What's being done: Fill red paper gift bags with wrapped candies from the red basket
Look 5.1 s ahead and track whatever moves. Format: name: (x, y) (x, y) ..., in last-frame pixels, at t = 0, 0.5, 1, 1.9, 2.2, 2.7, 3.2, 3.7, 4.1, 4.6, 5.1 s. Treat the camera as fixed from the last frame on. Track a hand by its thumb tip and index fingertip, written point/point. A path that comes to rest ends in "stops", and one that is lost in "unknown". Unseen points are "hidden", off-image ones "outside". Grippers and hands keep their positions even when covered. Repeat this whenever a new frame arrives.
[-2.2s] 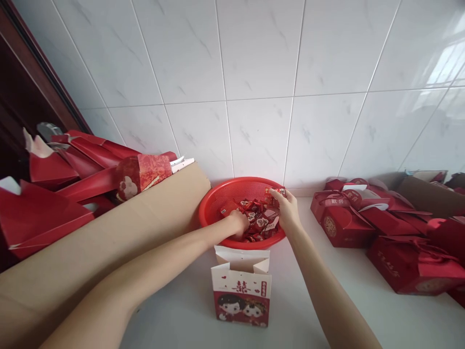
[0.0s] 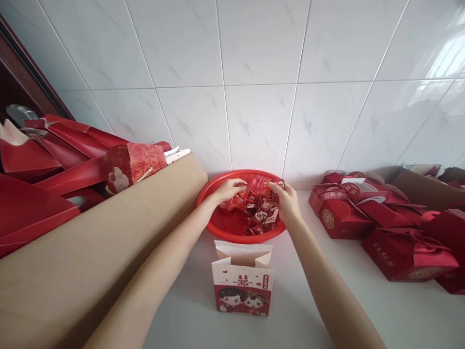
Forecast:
left hand: (246, 187)/(248, 184) (241, 198)/(248, 195) (244, 219)/(253, 211) (258, 217)/(256, 214) (253, 211)/(258, 207) (261, 235)/(275, 227) (250, 202)/(259, 202) (260, 225)/(270, 221) (249, 215)/(260, 213) (260, 215)/(266, 216) (265, 211)/(267, 201)
right hand: (268, 182)/(272, 186) (267, 182)/(271, 185) (268, 181)/(272, 185) (270, 178)/(273, 184) (273, 177)/(275, 181) (277, 177)/(279, 181) stops

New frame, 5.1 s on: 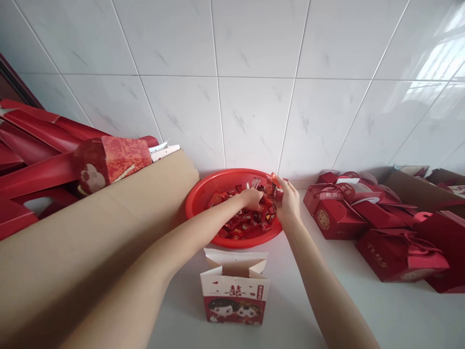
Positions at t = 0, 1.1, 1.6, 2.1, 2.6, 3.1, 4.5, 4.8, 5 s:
red and white gift bag with cartoon couple: (235, 290) (235, 290) (235, 290) (235, 290) (235, 290) (235, 290) (241, 288) (243, 289) (244, 298)
handful of red wrapped candies: (274, 189) (274, 188) (274, 187) (275, 185) (268, 184) (257, 192) (225, 271) (243, 252) (246, 276)
left hand: (260, 211)/(262, 201) (253, 213)/(259, 208) (249, 203)/(258, 202) (256, 196)/(260, 194) (260, 177)/(261, 168) (231, 192)/(233, 185) (214, 292)/(227, 263) (218, 299)/(236, 263) (219, 313)/(240, 281)
right hand: (276, 177)/(277, 181) (277, 175)/(275, 177) (277, 173)/(273, 177) (280, 173)/(275, 176) (279, 173)/(276, 175) (267, 175)/(260, 181) (218, 283)/(220, 267) (230, 279)/(233, 265) (233, 295)/(233, 284)

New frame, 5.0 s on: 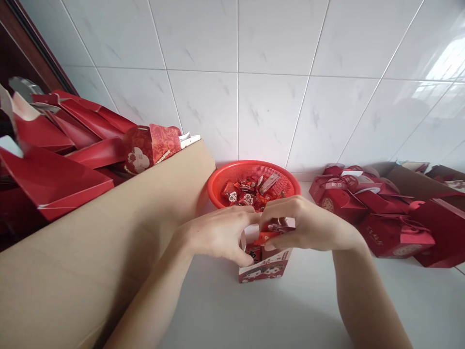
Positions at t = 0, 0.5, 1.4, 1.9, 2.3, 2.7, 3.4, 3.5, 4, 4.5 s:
red and white gift bag with cartoon couple: (263, 258) (264, 257) (279, 252) (309, 254) (293, 263) (286, 246) (273, 246) (271, 242) (279, 245) (279, 248)
handful of red wrapped candies: (272, 232) (275, 219) (265, 252) (278, 260) (290, 269) (293, 254) hidden hidden hidden hidden
left hand: (250, 259)/(263, 241) (249, 260)/(263, 241) (256, 251)/(290, 229) (275, 255)/(313, 244) (271, 261)/(323, 249) (264, 245)/(294, 236) (266, 248)/(282, 227) (262, 234)/(277, 220) (273, 221)/(281, 205) (274, 222)/(279, 220)
right hand: (263, 243)/(261, 237) (261, 227)/(266, 237) (318, 232)/(306, 219) (323, 255)/(309, 245) (320, 268)/(314, 262) (307, 249)/(316, 256) (294, 234)/(291, 235) (290, 243)/(287, 235) (298, 227)/(296, 219) (302, 232)/(293, 225)

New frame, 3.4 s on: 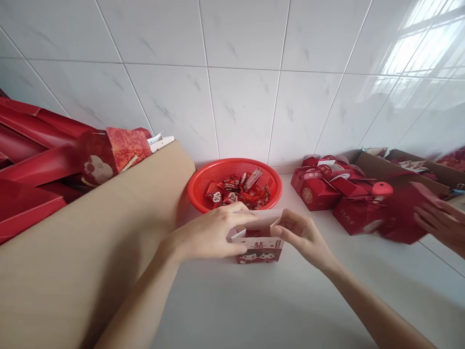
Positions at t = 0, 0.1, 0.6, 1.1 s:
left hand: (250, 246)/(264, 223) (246, 232)/(259, 217) (256, 218)/(262, 201) (256, 218)/(262, 216)
right hand: (275, 229)/(273, 229) (271, 238)/(270, 230) (279, 221)/(278, 213) (283, 225)/(275, 219)

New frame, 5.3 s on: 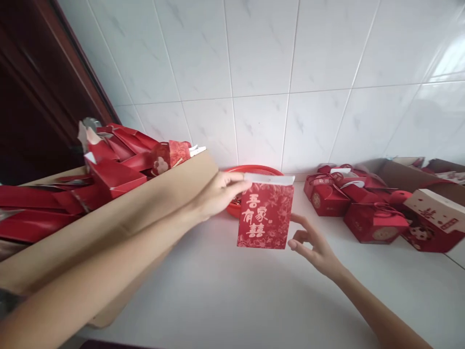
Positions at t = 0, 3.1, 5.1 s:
red floral gift bag with gold characters: (264, 213) (250, 242) (253, 239)
left hand: (258, 180)/(251, 193) (263, 188)/(264, 183) (244, 211)/(250, 201)
right hand: (288, 238)/(284, 218) (261, 253)/(263, 229) (263, 251)/(264, 231)

